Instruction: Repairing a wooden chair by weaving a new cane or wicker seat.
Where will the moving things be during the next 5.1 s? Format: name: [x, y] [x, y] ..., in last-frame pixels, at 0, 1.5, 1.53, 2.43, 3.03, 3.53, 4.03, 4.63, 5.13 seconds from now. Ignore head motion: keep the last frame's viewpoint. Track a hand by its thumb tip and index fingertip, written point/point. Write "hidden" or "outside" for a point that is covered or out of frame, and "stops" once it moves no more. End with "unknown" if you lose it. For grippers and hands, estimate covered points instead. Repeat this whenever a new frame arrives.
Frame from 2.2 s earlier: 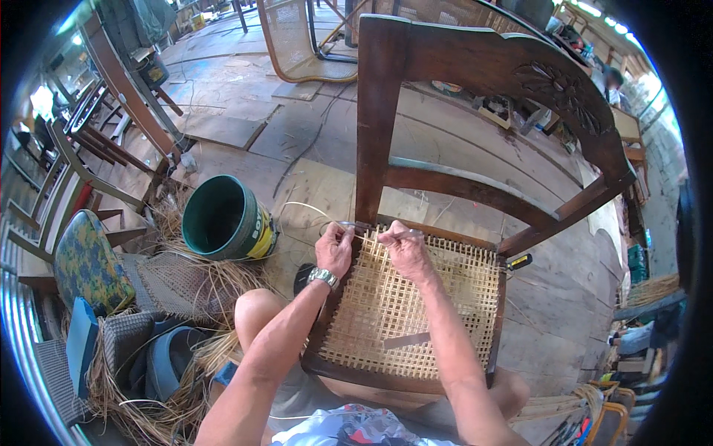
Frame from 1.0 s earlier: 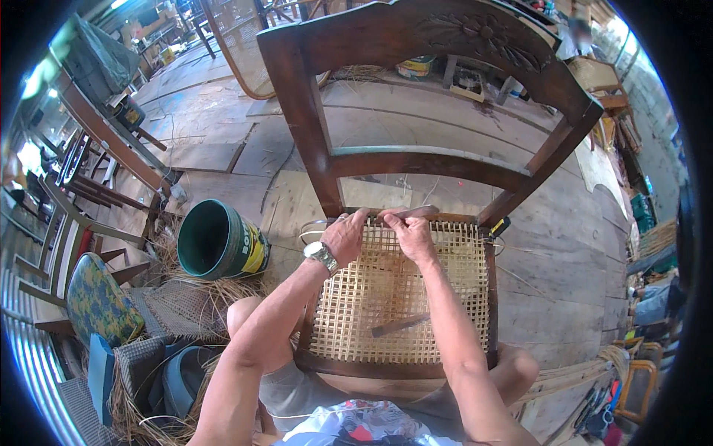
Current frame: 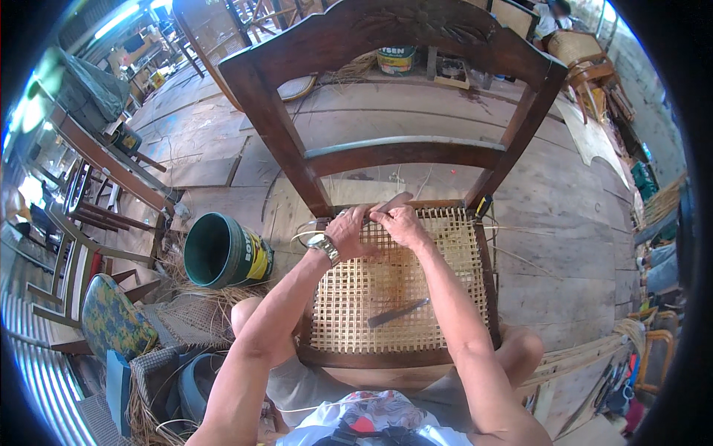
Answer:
long pointed metal blade: [388, 206] [431, 203] [429, 204] [430, 198] [441, 194] [443, 202] [452, 209] [457, 208] [559, 236]
long thin cane strand: [367, 221] [397, 219] [397, 220] [405, 217] [415, 213] [416, 217] [428, 219] [438, 219] [502, 222]
left hand: [378, 252]/[370, 205] [402, 253]/[390, 208] [404, 254]/[392, 209] [415, 249]/[402, 210] [424, 248]/[413, 206] [425, 252]/[412, 212] [435, 251]/[424, 213] [444, 250]/[435, 211] [445, 245]/[441, 210]
right hand: [373, 213]/[388, 227] [412, 211]/[408, 211] [410, 211]/[406, 211] [415, 204]/[411, 206] [426, 204]/[424, 203] [426, 211]/[427, 214] [434, 216]/[435, 215] [448, 219]/[449, 220] [547, 235]/[537, 225]

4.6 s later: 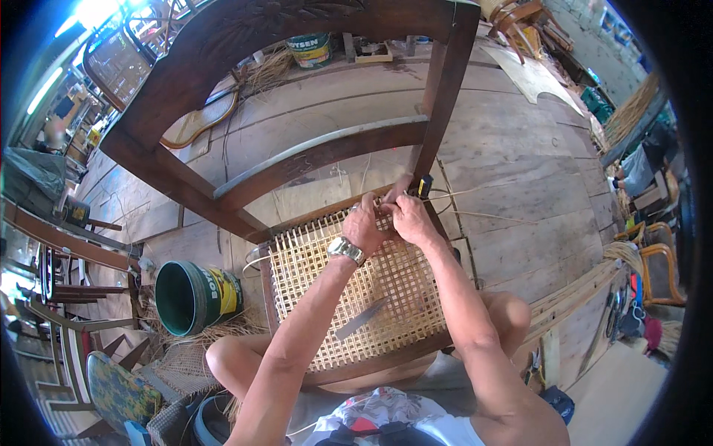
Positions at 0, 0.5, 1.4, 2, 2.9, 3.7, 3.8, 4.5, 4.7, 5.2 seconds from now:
long pointed metal blade: [396, 191] [512, 193] [424, 171] [409, 259] [438, 186] [418, 196] [433, 190] [424, 188] [440, 186] [451, 165]
yellow and black handled awl: [424, 187] [424, 187] [425, 182] [389, 275] [362, 299] stops
long thin cane strand: [379, 207] [443, 195] [400, 203] [396, 211] [395, 202] [389, 209] [395, 201] [400, 202] [408, 199] [420, 196]
left hand: [394, 238]/[373, 201] [393, 232]/[379, 198] [411, 235]/[395, 205] [399, 205]/[400, 203] [397, 237]/[382, 208] [399, 237]/[382, 220] [398, 237]/[381, 208] [405, 240]/[390, 193] [414, 237]/[398, 186] [414, 235]/[399, 190]
right hand: [389, 205]/[391, 205] [497, 196]/[483, 188] [417, 193]/[420, 180] [380, 282]/[385, 270] [413, 195]/[406, 195] [398, 205]/[397, 207] [410, 196]/[403, 198] [407, 200]/[404, 203] [422, 191]/[416, 195] [438, 177]/[428, 179]

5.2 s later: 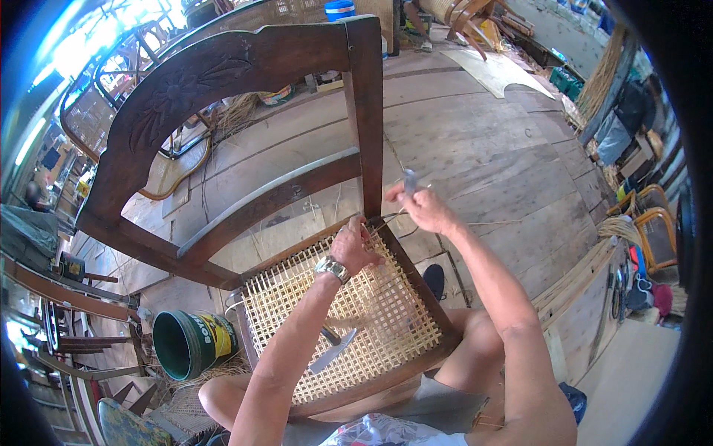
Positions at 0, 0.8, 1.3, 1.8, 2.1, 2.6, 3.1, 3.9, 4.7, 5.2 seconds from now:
long pointed metal blade: [409, 185] [380, 220] [409, 217] [500, 225] [416, 228] [389, 223] [406, 220] [375, 224] [337, 241] [335, 242]
long thin cane strand: [381, 223] [380, 231] [382, 236] [382, 235] [368, 241] [349, 243] [347, 246] [311, 268] [284, 284] [282, 286]
left hand: [382, 262]/[362, 219] [391, 255]/[364, 227] [393, 256]/[367, 227] [327, 293]/[305, 265] [246, 310]/[234, 305] [241, 309]/[241, 319] [240, 309]/[242, 318] [242, 307]/[243, 318] [240, 304]/[241, 316] [241, 303]/[241, 313]
right hand: [396, 201]/[388, 204] [394, 228]/[397, 219] [385, 235]/[402, 240] [508, 212]/[491, 207] [397, 227]/[396, 228] [365, 235]/[369, 237] [384, 223]/[383, 226] [353, 234]/[356, 234] [316, 254]/[319, 259] [313, 255]/[316, 258]

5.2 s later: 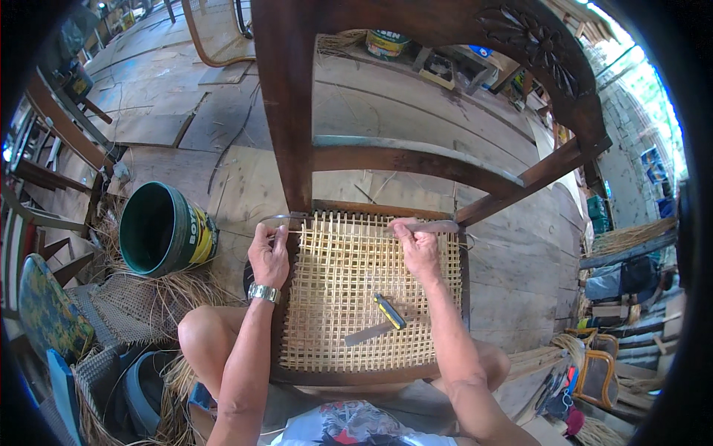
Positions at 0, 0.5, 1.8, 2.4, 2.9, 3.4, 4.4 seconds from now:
long pointed metal blade: [424, 227] [423, 221] [449, 224] [439, 230] [459, 234] [475, 237] [386, 210]
long thin cane strand: [345, 235] [346, 233] [358, 234] [356, 235] [367, 236] [366, 232] [322, 234]
left hand: [283, 228]/[274, 237] [284, 225]/[274, 233] [283, 222]/[275, 233] [279, 221]/[271, 231] [283, 222]/[275, 233] [273, 231]/[277, 253] [283, 225]/[279, 225]
right hand: [398, 226]/[392, 229] [394, 220]/[388, 222] [424, 221]/[416, 222] [409, 226]/[406, 229] [436, 228]/[428, 228] [443, 230]/[439, 228] [355, 221]/[349, 225]

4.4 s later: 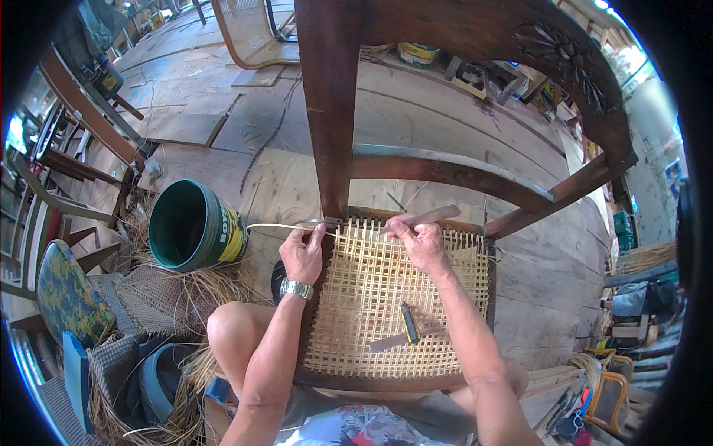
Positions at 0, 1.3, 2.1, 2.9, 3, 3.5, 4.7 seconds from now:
long pointed metal blade: [424, 219] [360, 349] stops
long thin cane strand: [359, 239] [476, 248] [584, 309] [504, 278] [497, 251] [498, 147] [472, 120]
left hand: [320, 226]/[316, 226] [458, 293]/[457, 270] [470, 265]/[465, 226] [252, 189]/[251, 207] [220, 179]/[225, 201] [216, 207]/[225, 232] [185, 203]/[194, 231]
right hand: [392, 227]/[386, 231] [488, 248]/[491, 248] [628, 366]/[627, 373] [586, 323]/[584, 323] [596, 296]/[595, 292] [516, 254]/[518, 251] [499, 247]/[500, 248]

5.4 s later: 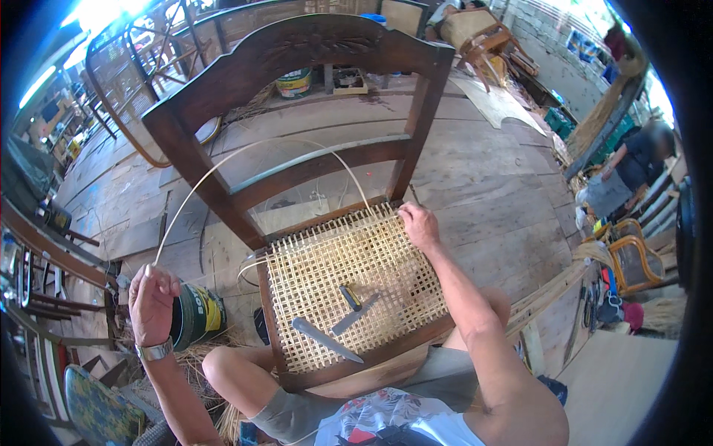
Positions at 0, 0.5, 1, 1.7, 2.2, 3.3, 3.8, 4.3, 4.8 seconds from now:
long thin cane strand: [278, 139] [347, 165] [354, 182] [363, 198] [358, 209] [326, 210] [354, 187] [354, 224] [368, 238]
left hand: [145, 268]/[157, 283] [231, 265]/[229, 260] [248, 259]/[242, 254] [256, 266]/[244, 268] [239, 261]/[240, 252] [278, 199]/[271, 199] [380, 158]/[380, 146] [391, 205]/[386, 179] [361, 223]/[348, 193]
right hand: [400, 212]/[403, 211] [401, 204]/[404, 205] [409, 195]/[411, 195] [439, 204]/[433, 212] [410, 214]/[407, 226] [450, 255]/[449, 254] [391, 233]/[381, 229] [452, 254]/[443, 256] [392, 250]/[384, 247]

